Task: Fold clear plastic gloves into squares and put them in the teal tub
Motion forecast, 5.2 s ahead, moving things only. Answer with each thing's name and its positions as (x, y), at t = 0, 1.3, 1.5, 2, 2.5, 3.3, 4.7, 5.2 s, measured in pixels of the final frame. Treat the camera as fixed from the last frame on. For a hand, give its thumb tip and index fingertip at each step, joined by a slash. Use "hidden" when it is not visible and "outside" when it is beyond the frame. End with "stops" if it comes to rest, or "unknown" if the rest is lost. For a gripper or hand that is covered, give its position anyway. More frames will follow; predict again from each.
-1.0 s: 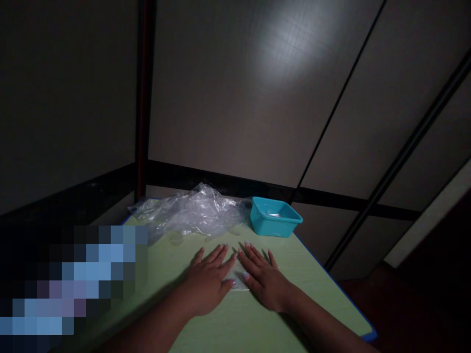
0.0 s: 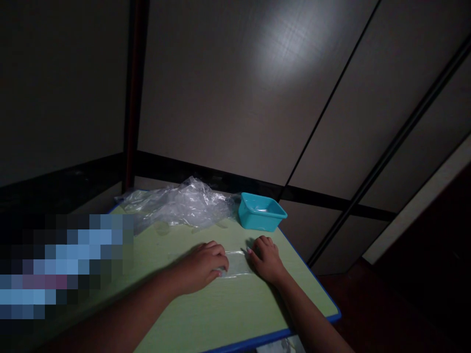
clear plastic glove: (233, 265) (232, 259) (233, 260) (234, 255) (226, 250) (218, 253) (209, 257) (216, 260)
left hand: (220, 274)/(227, 272) (220, 281)/(230, 272) (219, 283)/(232, 271) (228, 292)/(239, 270) (229, 278)/(231, 271) (199, 219)/(208, 233) (199, 238)/(199, 236) (212, 271)/(217, 239)
right hand: (250, 250)/(254, 252) (261, 241)/(263, 247) (261, 240)/(264, 247) (251, 221)/(255, 226) (221, 226)/(225, 230) (230, 224)/(226, 229) (222, 240)/(220, 241) (221, 244)/(221, 247)

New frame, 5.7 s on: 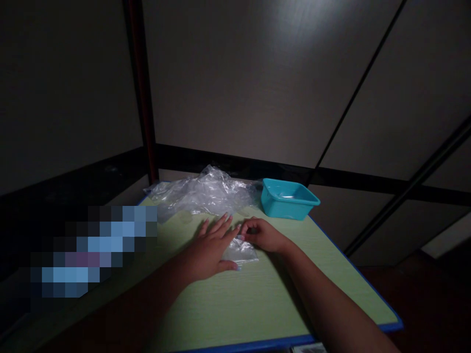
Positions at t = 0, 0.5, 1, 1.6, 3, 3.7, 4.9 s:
clear plastic glove: (239, 249) (238, 248) (239, 249) (239, 249) (233, 250) (230, 250) (226, 249)
left hand: (235, 267)/(241, 228) (237, 264)/(239, 227) (235, 252)/(237, 228) (237, 255)/(237, 230) (234, 245)/(228, 221) (271, 255)/(256, 231) (223, 256)/(206, 231)
right hand: (239, 238)/(242, 240) (238, 238)/(241, 240) (239, 237)/(238, 238) (244, 231)/(238, 227) (230, 263)/(240, 227) (237, 266)/(235, 233) (239, 249)/(243, 228)

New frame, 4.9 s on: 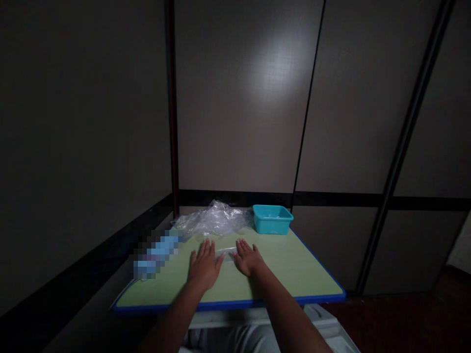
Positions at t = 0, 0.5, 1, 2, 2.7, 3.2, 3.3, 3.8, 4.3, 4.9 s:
left hand: (224, 256)/(213, 244) (248, 256)/(235, 248) (242, 256)/(231, 248) (233, 265)/(230, 247) (236, 270)/(234, 253) unknown
right hand: (234, 253)/(238, 241) (238, 257)/(237, 243) (237, 255)/(237, 242) (254, 243)/(253, 235) (255, 233)/(251, 237) (248, 239)/(249, 244) (249, 239)/(249, 245) (243, 251)/(245, 256) (247, 256)/(238, 248) (241, 244)/(242, 247)

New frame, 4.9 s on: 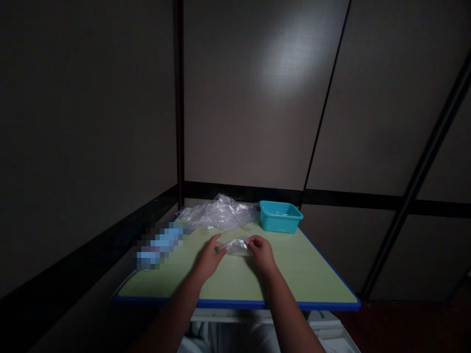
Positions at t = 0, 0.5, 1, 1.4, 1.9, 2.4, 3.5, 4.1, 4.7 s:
left hand: (225, 247)/(222, 235) (218, 237)/(223, 241) (222, 242)/(223, 238) (233, 257)/(234, 241) (226, 249)/(229, 245) (227, 245)/(230, 245) (230, 246)/(231, 246) (229, 245)/(231, 245) (233, 243)/(233, 249)

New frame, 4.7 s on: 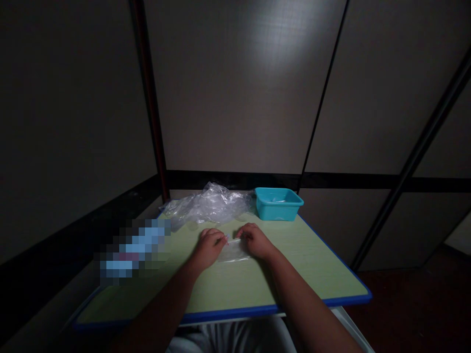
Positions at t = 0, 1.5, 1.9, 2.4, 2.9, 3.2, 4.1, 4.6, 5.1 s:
clear plastic glove: (233, 251) (240, 248) (242, 248) (243, 247) (243, 247) (244, 247) (239, 248) (238, 250) (235, 253)
left hand: (226, 238)/(228, 244) (237, 266)/(246, 250) (238, 265)/(247, 250) (238, 266)/(247, 255) (238, 268)/(247, 254) (239, 268)/(247, 256) (240, 267)/(247, 258) (239, 265)/(246, 260) (230, 244)/(228, 252)
right hand: (249, 239)/(237, 238) (248, 245)/(253, 244) (250, 241)/(253, 243) (253, 236)/(256, 237) (251, 234)/(255, 238) (251, 233)/(254, 238) (241, 228)/(243, 242) (239, 243)/(241, 242) (243, 246)/(242, 243)

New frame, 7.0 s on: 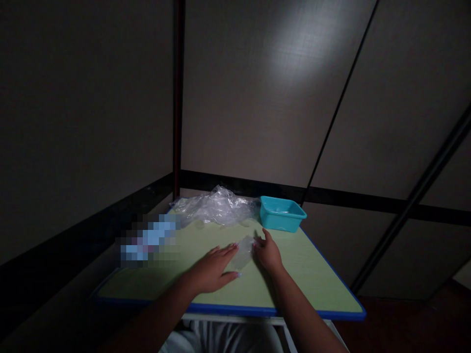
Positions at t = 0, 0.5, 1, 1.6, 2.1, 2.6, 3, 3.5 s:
left hand: (236, 277)/(240, 249) (238, 258)/(241, 239) (240, 274)/(249, 257) (240, 279)/(250, 260) (240, 277)/(250, 263) unknown
right hand: (256, 245)/(262, 229) (256, 245)/(252, 235) (258, 243)/(256, 238) (255, 241)/(259, 240) (256, 243)/(259, 246) (251, 245)/(251, 249) (246, 250)/(242, 244) (248, 252)/(242, 240)

